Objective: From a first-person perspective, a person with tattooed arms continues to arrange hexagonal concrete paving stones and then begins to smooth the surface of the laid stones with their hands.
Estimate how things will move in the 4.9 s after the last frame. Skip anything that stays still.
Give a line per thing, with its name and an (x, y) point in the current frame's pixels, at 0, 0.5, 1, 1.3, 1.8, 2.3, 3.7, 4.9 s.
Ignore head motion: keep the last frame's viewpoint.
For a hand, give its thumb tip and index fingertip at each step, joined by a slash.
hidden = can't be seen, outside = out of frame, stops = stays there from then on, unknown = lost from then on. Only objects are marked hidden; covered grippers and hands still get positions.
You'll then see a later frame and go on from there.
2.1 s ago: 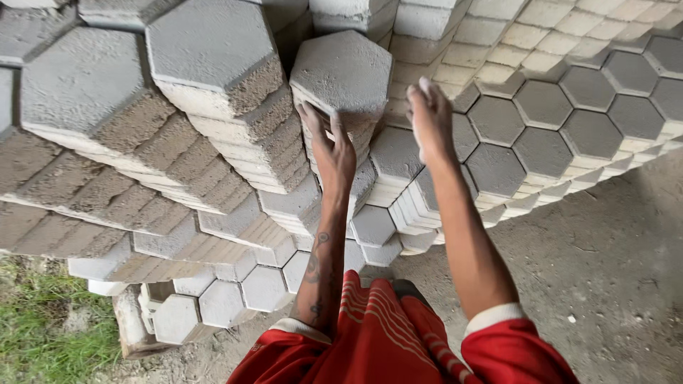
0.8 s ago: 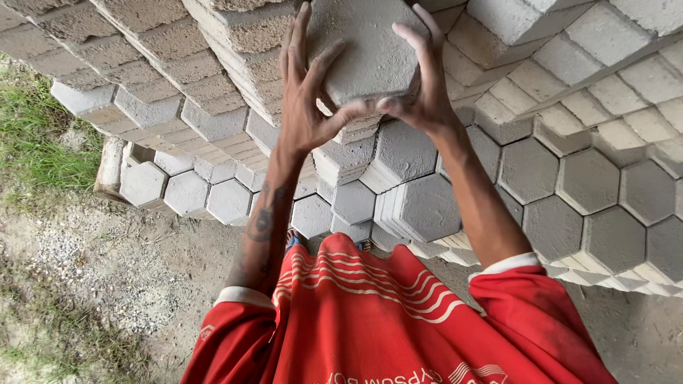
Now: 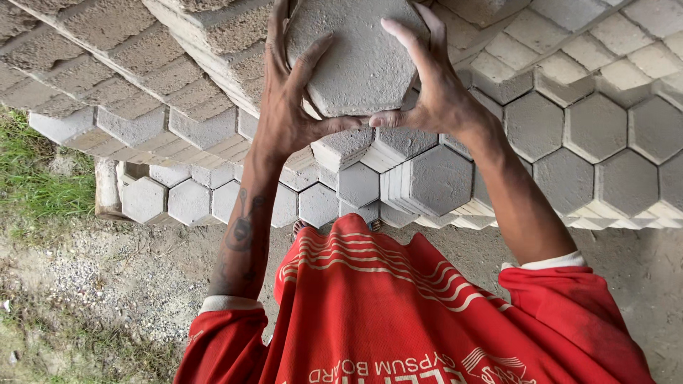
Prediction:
gray hexagonal concrete paver: (355, 55) (360, 73) (357, 131) (351, 197) (344, 226) (357, 198) (361, 188) (361, 188)
gray hexagonal concrete paver: hidden hidden hidden hidden hidden hidden (290, 41) (361, 72)
left hand: (362, 126)/(331, 36) (364, 131)/(327, 38) (356, 175)/(337, 109) (337, 249)/(342, 189) (327, 246)/(337, 222) (347, 216)/(357, 197) (338, 219)/(340, 202) (305, 98)/(277, 66)

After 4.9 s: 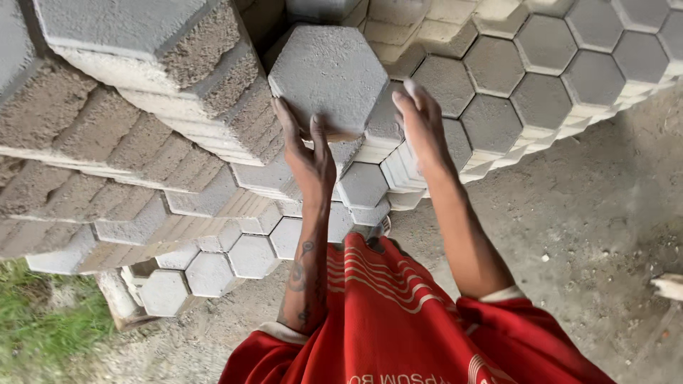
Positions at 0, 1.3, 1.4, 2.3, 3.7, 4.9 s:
gray hexagonal concrete paver: (329, 80) (338, 110) (352, 135) (371, 192) (373, 175) (368, 186)
left hand: (315, 119)/(275, 100) (314, 148)/(294, 128) (325, 165)/(304, 143) (349, 202)/(344, 186) (367, 193)/(367, 178) (297, 169)/(287, 148)
right hand: (395, 93)/(404, 76) (387, 131)/(410, 95) (393, 154)/(411, 123) (385, 193)/(397, 188) (379, 198)/(379, 179) (355, 107)/(373, 93)

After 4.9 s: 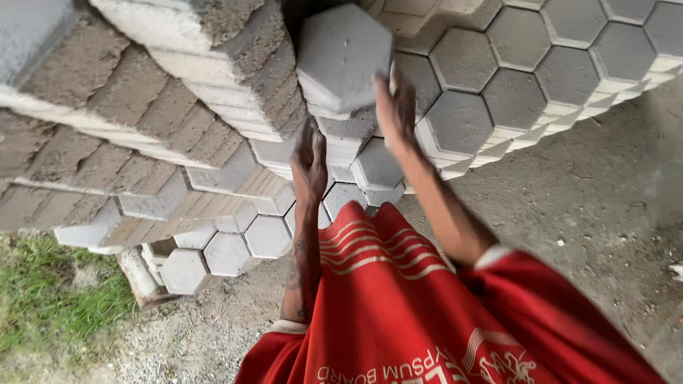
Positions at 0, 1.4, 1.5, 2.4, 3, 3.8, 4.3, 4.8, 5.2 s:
gray hexagonal concrete paver: (345, 55) (361, 83) (363, 89) (397, 172) (397, 165) (395, 152) (390, 151) (383, 155) (383, 155)
left hand: (320, 136)/(309, 116) (338, 120)/(307, 98) (341, 131)/(314, 104) (377, 180)/(366, 164) (380, 191)/(388, 169) (380, 184)/(385, 154) (376, 181)/(367, 162) (363, 169)/(356, 162) (317, 141)/(311, 129)
right hand: (379, 69)/(396, 56) (396, 83)/(407, 46) (400, 100)/(414, 63) (415, 176)/(425, 172) (397, 196)/(401, 172) (404, 182)/(403, 156) (399, 182)/(401, 160) (394, 84)/(392, 84) (368, 85)/(366, 95)

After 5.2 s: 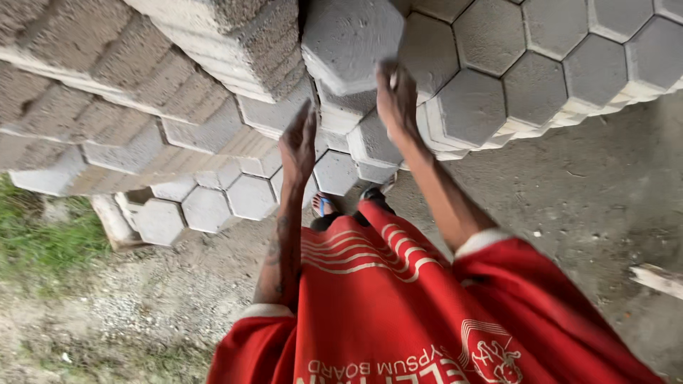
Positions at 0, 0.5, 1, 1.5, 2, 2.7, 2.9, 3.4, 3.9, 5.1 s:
gray hexagonal concrete paver: (352, 41) (359, 47) (361, 62) (407, 139) (406, 151) (412, 152) (413, 142) (413, 133) (412, 135) (395, 134)
left hand: (316, 119)/(311, 102) (339, 76)/(307, 64) (340, 98)/(310, 75) (382, 148)/(361, 125) (384, 142)/(369, 136) (383, 183)/(402, 155) (388, 176)/(405, 144) (386, 167)/(402, 132) (374, 167)/(378, 139) (334, 106)/(331, 96)
right hand: (383, 61)/(378, 71) (408, 25)/(420, 13) (400, 39)/(407, 12) (429, 142)/(439, 132) (423, 155)/(432, 151) (399, 193)/(413, 163) (404, 181)/(417, 153) (413, 167)/(418, 141) (392, 149)/(403, 123) (381, 31)/(389, 36)

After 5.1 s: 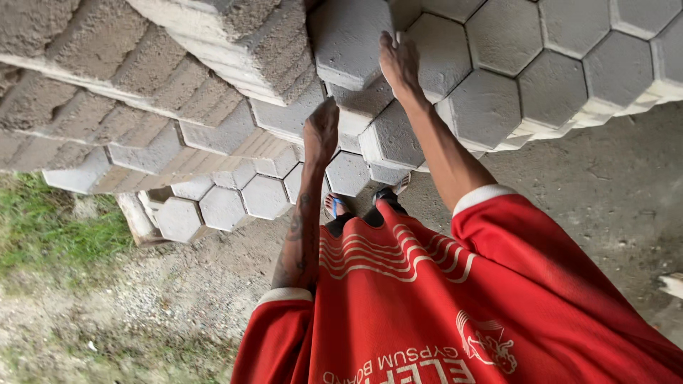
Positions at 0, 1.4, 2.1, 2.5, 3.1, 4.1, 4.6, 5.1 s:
gray hexagonal concrete paver: (352, 37) (425, 145) (421, 155) (420, 136) (416, 131) (409, 159) (409, 159) hidden
left hand: (337, 108)/(334, 98) (401, 128)/(397, 140) (404, 192)/(414, 160) (401, 179)/(415, 143) (399, 170)/(405, 140) (366, 218)/(364, 203) (342, 220)/(343, 214) (344, 215)/(343, 212)
right hand: (384, 32)/(394, 37) (449, 147)/(453, 139) (410, 193)/(442, 163) (416, 180)/(431, 152) (415, 176)/(431, 145) (403, 213)/(402, 200) (368, 197)/(369, 184) (364, 179)/(365, 172)

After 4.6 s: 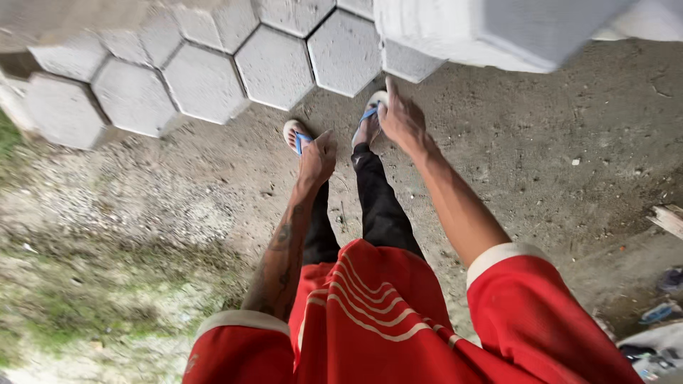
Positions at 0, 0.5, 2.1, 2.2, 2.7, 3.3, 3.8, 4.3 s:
left hand: (336, 142)/(336, 130) (337, 127)/(335, 120) (286, 141)/(290, 141) (286, 139)/(292, 141) (281, 106)/(282, 102) (268, 107)/(279, 114) (228, 108)/(229, 101) (235, 111)/(237, 105)
right hand: (383, 107)/(388, 83) (375, 68)/(379, 56) (332, 67)/(347, 54) (326, 54)/(344, 31) (324, 34)/(321, 43) (293, 57)/(279, 31) (293, 64)/(290, 46) unknown

